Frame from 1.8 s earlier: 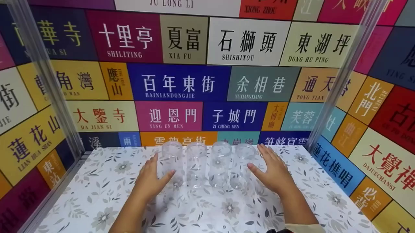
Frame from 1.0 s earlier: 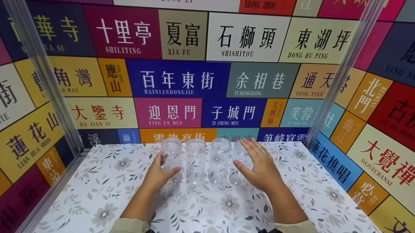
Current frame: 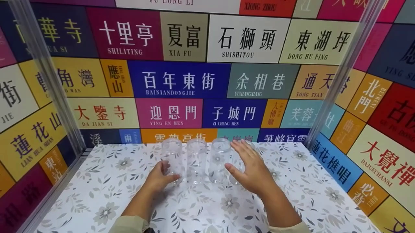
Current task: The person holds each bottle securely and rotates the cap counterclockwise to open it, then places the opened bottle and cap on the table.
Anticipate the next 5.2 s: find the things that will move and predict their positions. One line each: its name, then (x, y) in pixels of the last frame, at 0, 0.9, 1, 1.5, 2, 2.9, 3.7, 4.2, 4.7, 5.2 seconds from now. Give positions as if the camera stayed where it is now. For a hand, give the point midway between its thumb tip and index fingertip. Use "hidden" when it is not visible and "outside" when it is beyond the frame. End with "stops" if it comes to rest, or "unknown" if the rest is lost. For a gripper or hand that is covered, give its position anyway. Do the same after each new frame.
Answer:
clear plastic bottle: (172, 164) (182, 167) (185, 167) (199, 169) (202, 170) stops
clear plastic screw cap: (172, 145) (190, 152) (193, 153) (214, 159) (218, 162) stops
left hand: (178, 165) (184, 169) (186, 169) (197, 169) (199, 171) stops
right hand: (232, 150) (218, 150) (216, 150) (215, 152) (219, 155) (219, 162) (220, 158) (221, 162) (223, 157) (222, 160)

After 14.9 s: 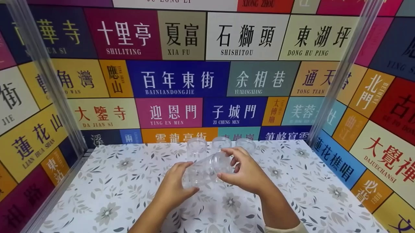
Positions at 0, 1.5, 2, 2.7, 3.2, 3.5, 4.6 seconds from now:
clear plastic bottle: (204, 171) (166, 155) (155, 153) (152, 156) stops
clear plastic screw cap: (224, 162) (249, 147) (268, 146) (269, 157) (265, 164) (264, 167) (263, 168)
right hand: (223, 159) (255, 145) (271, 141) (271, 152) (269, 159) (269, 163) (270, 164)

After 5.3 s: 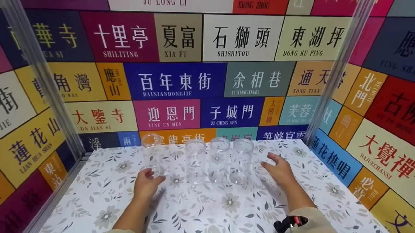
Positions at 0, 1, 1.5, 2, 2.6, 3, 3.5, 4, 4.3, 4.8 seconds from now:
clear plastic bottle: (195, 164) (195, 164) (195, 164) (195, 163) (197, 163) (200, 163) (208, 163) stops
clear plastic screw cap: (195, 146) (195, 146) (195, 146) (196, 145) (198, 146) (205, 147) (218, 148) (222, 148) stops
left hand: (161, 169) (190, 167) (196, 168) (199, 166) (201, 166) (204, 167) (209, 166) stops
right hand: (268, 154) (261, 140) (257, 139) (248, 140) (243, 142) (237, 143) (229, 143) (225, 143) stops

